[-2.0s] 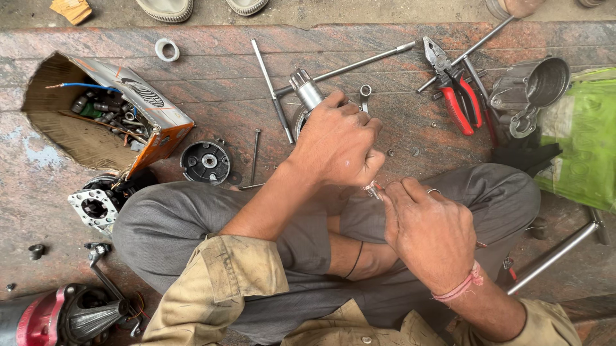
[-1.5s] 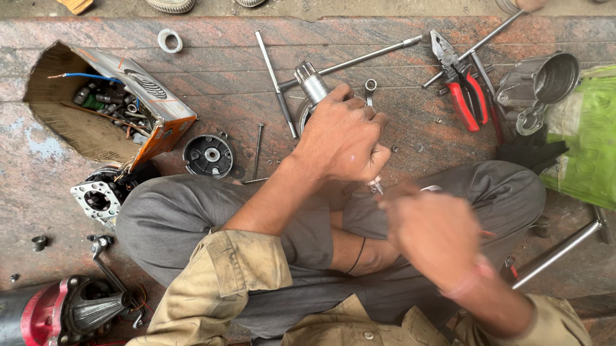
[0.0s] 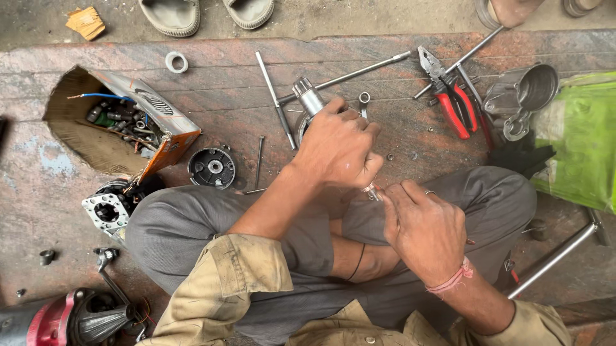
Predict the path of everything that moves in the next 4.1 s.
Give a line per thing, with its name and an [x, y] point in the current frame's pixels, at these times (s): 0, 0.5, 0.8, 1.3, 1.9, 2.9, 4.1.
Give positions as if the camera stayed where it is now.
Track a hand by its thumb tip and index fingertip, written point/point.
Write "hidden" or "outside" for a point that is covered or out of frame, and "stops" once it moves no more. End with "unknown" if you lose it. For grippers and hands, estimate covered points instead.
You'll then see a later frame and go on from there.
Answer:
thin orange hacksaw blade: [379, 192] hidden hidden hidden [378, 185] hidden [422, 235]
left hand: [372, 158]/[361, 138] [369, 159]/[358, 143] [368, 157]/[359, 140] [367, 154]/[358, 139] [368, 152]/[357, 137] [384, 157]/[368, 144] [400, 155]/[378, 138]
right hand: [386, 200]/[388, 192] [380, 194]/[385, 193] [378, 190]/[381, 193] [381, 196]/[387, 192] [381, 201]/[387, 197] unknown

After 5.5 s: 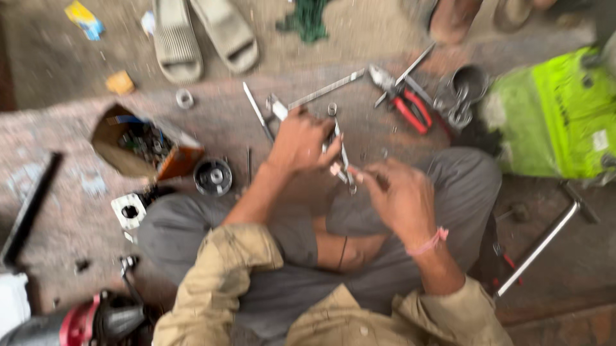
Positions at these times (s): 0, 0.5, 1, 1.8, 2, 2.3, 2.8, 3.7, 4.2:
right hand: [360, 177]/[365, 174] [353, 174]/[362, 175] [355, 174]/[362, 171] [353, 176]/[361, 174] [352, 177]/[360, 174] [352, 174]/[357, 172] [354, 180]/[358, 175] [353, 173]/[357, 171] [354, 185]/[355, 182]

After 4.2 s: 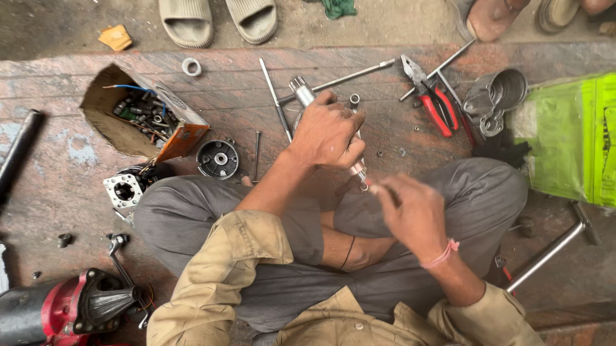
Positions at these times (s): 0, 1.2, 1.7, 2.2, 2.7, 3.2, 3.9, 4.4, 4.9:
right hand: [374, 186]/[374, 182] [368, 174]/[373, 175] [371, 177]/[375, 178] [366, 184]/[371, 183] [375, 179]/[380, 179] [367, 180]/[376, 178] stops

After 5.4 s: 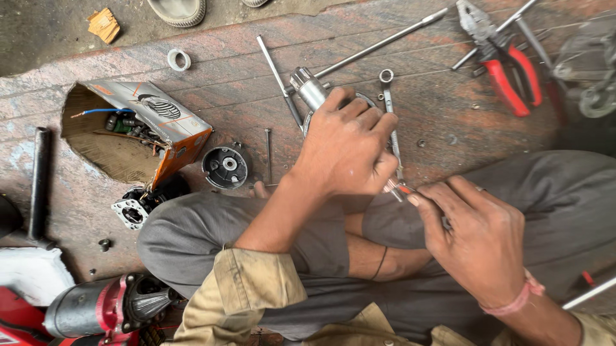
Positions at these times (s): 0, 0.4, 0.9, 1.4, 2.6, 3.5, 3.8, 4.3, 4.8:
left hand: [384, 154]/[387, 119] [385, 156]/[383, 131] [388, 151]/[383, 129] [391, 150]/[384, 125] [391, 144]/[377, 124] stops
right hand: [417, 199]/[423, 193] [419, 202]/[423, 194] [412, 203]/[415, 195] [405, 191]/[406, 186] [410, 199]/[412, 189] [411, 197]/[415, 189] [409, 194]/[413, 189] [407, 197]/[410, 190] [412, 193]/[415, 188]

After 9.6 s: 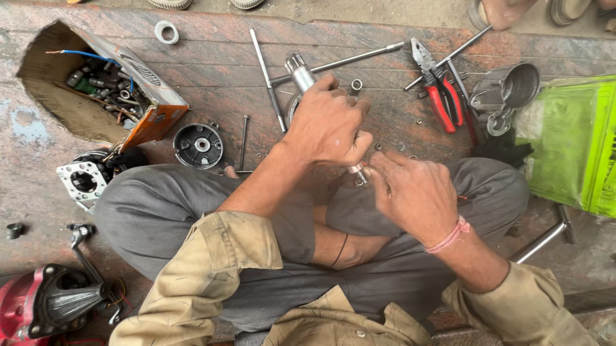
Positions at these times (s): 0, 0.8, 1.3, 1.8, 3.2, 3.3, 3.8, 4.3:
left hand: [362, 136]/[349, 119] [365, 137]/[350, 121] [367, 135]/[351, 122] [369, 134]/[351, 120] [365, 130]/[352, 116] [366, 132]/[352, 115] [364, 132]/[356, 107] [356, 135]/[353, 112]
right hand: [372, 173]/[378, 171] [378, 177]/[382, 175] [372, 180]/[377, 176] [373, 190]/[375, 180] [375, 180]/[379, 175] [372, 175]/[377, 172] [366, 171]/[369, 173] [376, 188]/[372, 174]

